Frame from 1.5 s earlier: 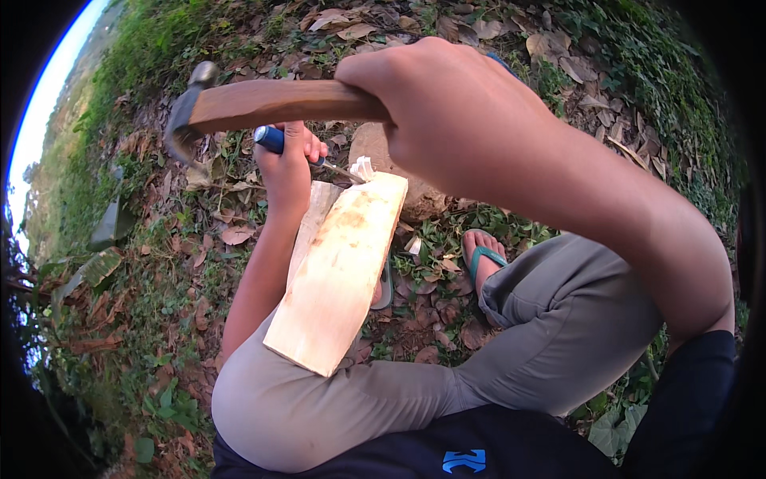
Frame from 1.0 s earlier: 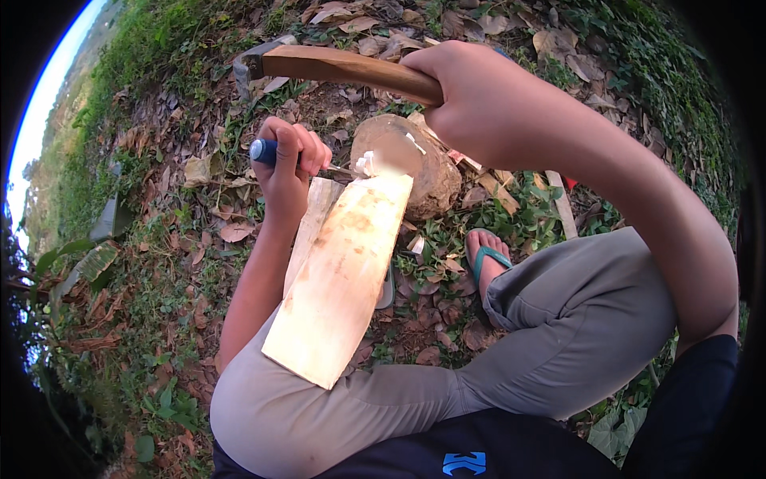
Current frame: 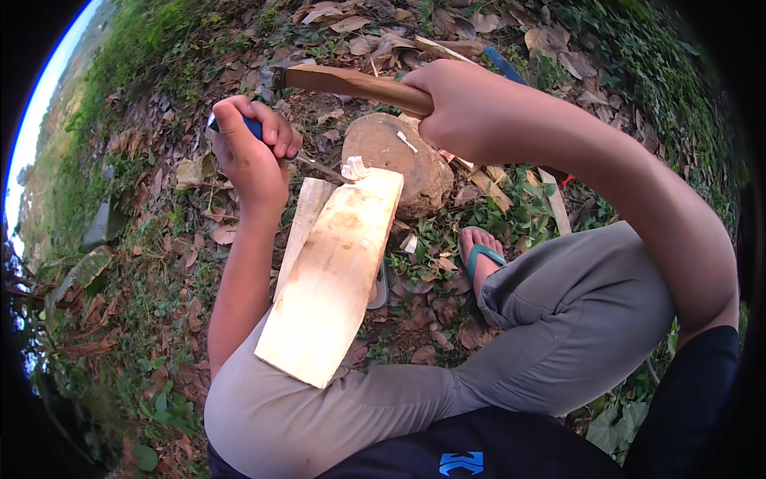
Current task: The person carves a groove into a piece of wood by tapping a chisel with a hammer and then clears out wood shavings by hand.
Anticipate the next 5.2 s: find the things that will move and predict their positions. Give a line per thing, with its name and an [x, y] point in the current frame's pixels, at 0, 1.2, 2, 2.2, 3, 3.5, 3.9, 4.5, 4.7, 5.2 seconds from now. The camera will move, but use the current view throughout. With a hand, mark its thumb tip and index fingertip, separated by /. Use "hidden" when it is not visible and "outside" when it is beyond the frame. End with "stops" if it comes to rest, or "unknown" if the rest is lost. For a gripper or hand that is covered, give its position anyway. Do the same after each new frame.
claw hammer with wooden handle: [349, 83] [338, 2] [319, 35] [313, 34] [288, 29] [325, 66] [294, 30] [325, 112] [303, 70] [263, 35]
blue-handled chisel: [273, 144] [301, 125] [312, 128] [311, 128] [303, 136] [308, 142] [310, 142] [320, 160] [303, 153] [299, 153]
left hand: [211, 106]/[252, 114] [296, 59]/[293, 78] [311, 59]/[306, 78] [309, 63]/[301, 82] [299, 77]/[290, 96] [309, 84]/[296, 100] [309, 87]/[301, 105] [301, 101]/[298, 124] [294, 99]/[294, 123] [292, 104]/[286, 124]
right hand: [438, 125]/[425, 125] [429, 48]/[418, 34] [400, 73]/[386, 66] [415, 50]/[384, 41] [405, 83]/[377, 64] [416, 95]/[389, 78] [429, 84]/[396, 63] [432, 121]/[397, 100] [426, 103]/[393, 80] [399, 97]/[361, 78]

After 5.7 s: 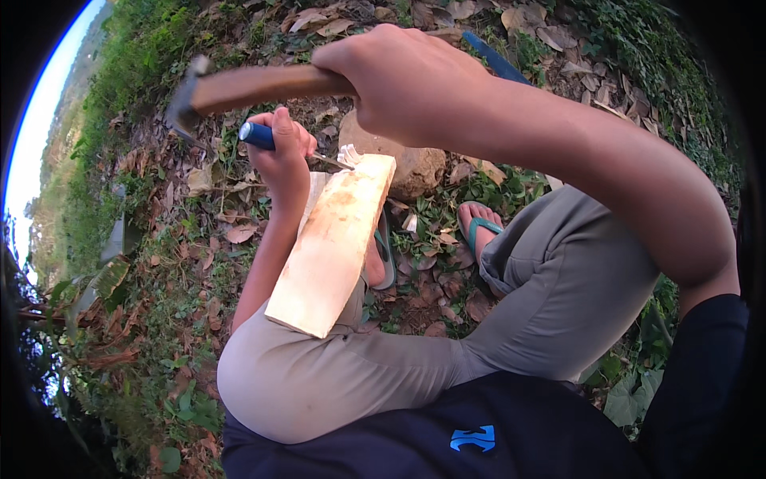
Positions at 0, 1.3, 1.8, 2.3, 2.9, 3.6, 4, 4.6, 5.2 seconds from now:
claw hammer with wooden handle: [275, 83] [304, 114] [309, 122] [446, 96] [466, 179] [476, 173] [461, 155] [247, 137] [225, 131]
blue-handled chisel: [297, 150] [294, 152] [299, 159] [294, 155] [295, 156] [298, 152] [293, 150] [275, 154] [294, 158]
left hand: [284, 112]/[284, 128] [297, 116]/[297, 129] [294, 125]/[294, 140] [290, 121]/[287, 135] [293, 119]/[285, 135] [293, 113]/[286, 129] [288, 108]/[289, 130] [286, 126]/[292, 134] [290, 126]/[295, 133]
right hand: [377, 99]/[347, 86] [392, 109]/[366, 103] [389, 119]/[364, 110] [546, 118]/[536, 104] [543, 186]/[531, 163] [548, 182]/[541, 159] [531, 159]/[530, 140] [348, 109]/[314, 98] [319, 111]/[293, 101]

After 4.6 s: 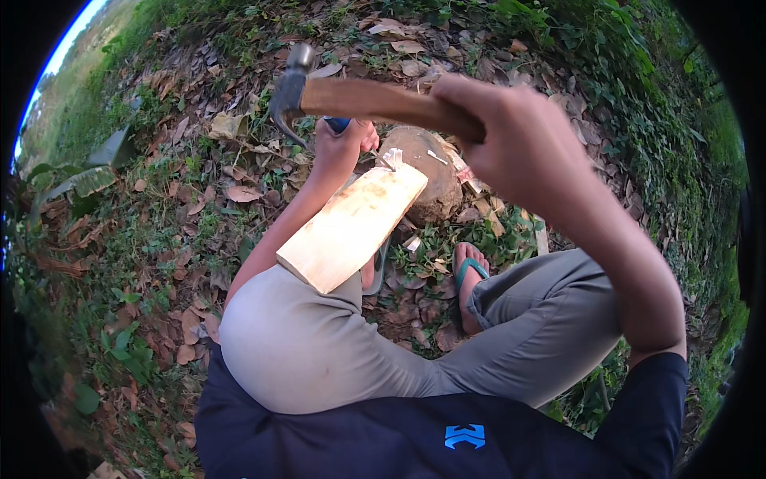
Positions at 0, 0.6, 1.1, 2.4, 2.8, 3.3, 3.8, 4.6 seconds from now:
claw hammer with wooden handle: [377, 101] [357, 84] [383, 111] [360, 81] [382, 72] [367, 68] [402, 70] [387, 112]
blue-handled chisel: [347, 129] [362, 141] [364, 147] [364, 144] stops
left hand: [371, 110]/[370, 120] [373, 112]/[373, 120] [375, 116]/[370, 134] [377, 113]/[374, 133] [378, 113]/[374, 134] [380, 113]/[376, 133] [373, 114]/[367, 136] [379, 123]/[377, 129]
right hand: [472, 126]/[451, 105] [441, 115]/[424, 96] [449, 135]/[436, 125] [428, 145]/[433, 115] [461, 115]/[454, 79] [439, 125]/[425, 76] [472, 123]/[466, 85] [456, 156]/[450, 114]

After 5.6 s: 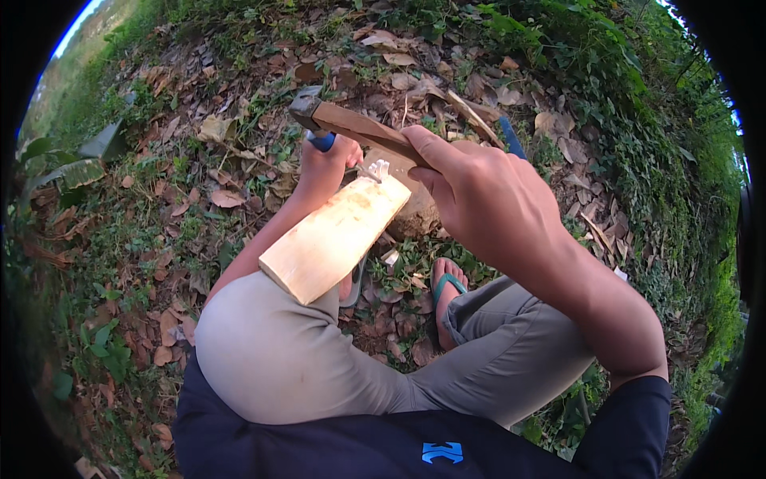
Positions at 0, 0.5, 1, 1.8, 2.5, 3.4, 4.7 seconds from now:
claw hammer with wooden handle: [369, 132] [364, 96] [440, 89] [422, 173] [422, 152] [434, 240] [460, 34]
left hand: [357, 126]/[352, 138] [356, 119]/[344, 138] [355, 109]/[344, 128] [352, 109]/[342, 132] [346, 118]/[335, 140] [350, 115]/[339, 136] [364, 134]/[353, 151]
right hand: [434, 182]/[424, 140] [424, 145]/[420, 120] [454, 113]/[458, 112] [433, 193]/[441, 198] [441, 170]/[452, 174] [434, 261]/[434, 269] [457, 74]/[459, 56]

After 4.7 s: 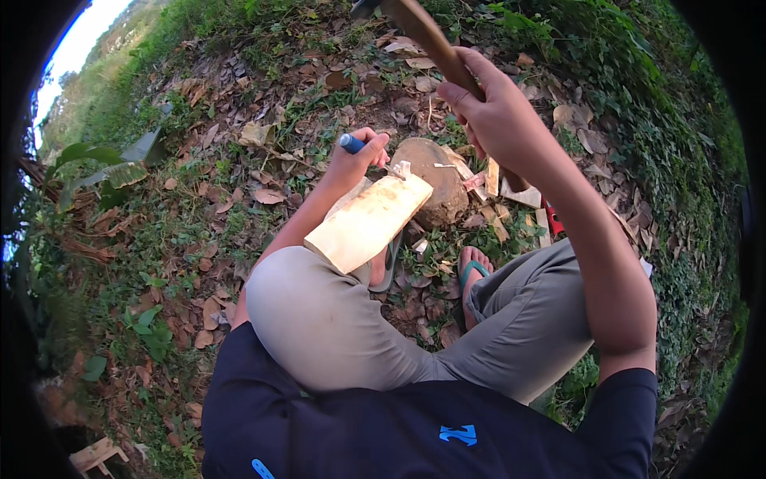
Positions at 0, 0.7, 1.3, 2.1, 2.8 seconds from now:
claw hammer with wooden handle: [440, 50] [447, 82] [440, 155] [432, 162] [451, 183]
left hand: [385, 137]/[376, 152] [387, 140]/[377, 152] [371, 133]/[364, 153] [374, 125]/[369, 146] [367, 129]/[363, 149]
right hand: [440, 83]/[445, 67] [452, 109]/[455, 110] [449, 171]/[459, 175] [449, 198]/[451, 193] [487, 180]/[487, 183]

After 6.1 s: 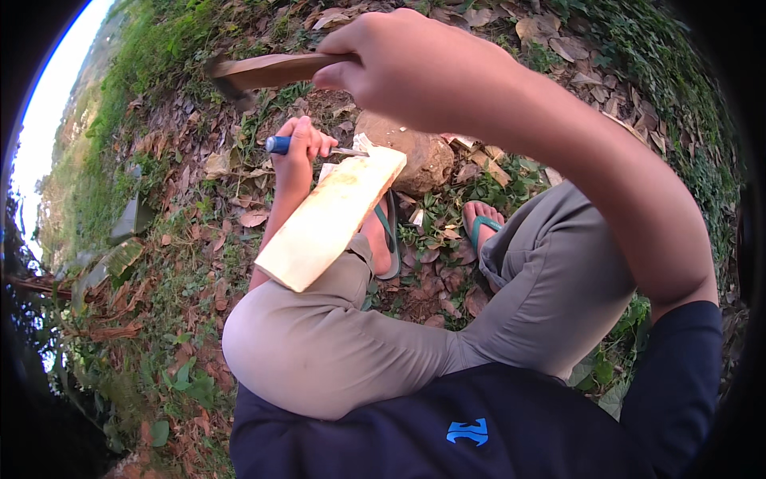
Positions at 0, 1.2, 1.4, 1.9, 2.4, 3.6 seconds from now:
claw hammer with wooden handle: [287, 68] [377, 113] [376, 87] [387, 86] [403, 143] [403, 143]
pale wooden plank: [332, 217] [332, 217] [332, 217] [332, 217] [334, 237] [315, 237]
left hand: [304, 118]/[307, 141] [307, 119]/[310, 145] [307, 112]/[311, 136] [329, 144]/[318, 134] [342, 180]/[354, 164] [323, 208]/[334, 186]
right hand: [341, 84]/[346, 79] [400, 119]/[415, 126] [400, 98]/[415, 104] [402, 97]/[417, 98] [349, 96]/[356, 81] [368, 91]/[363, 86]

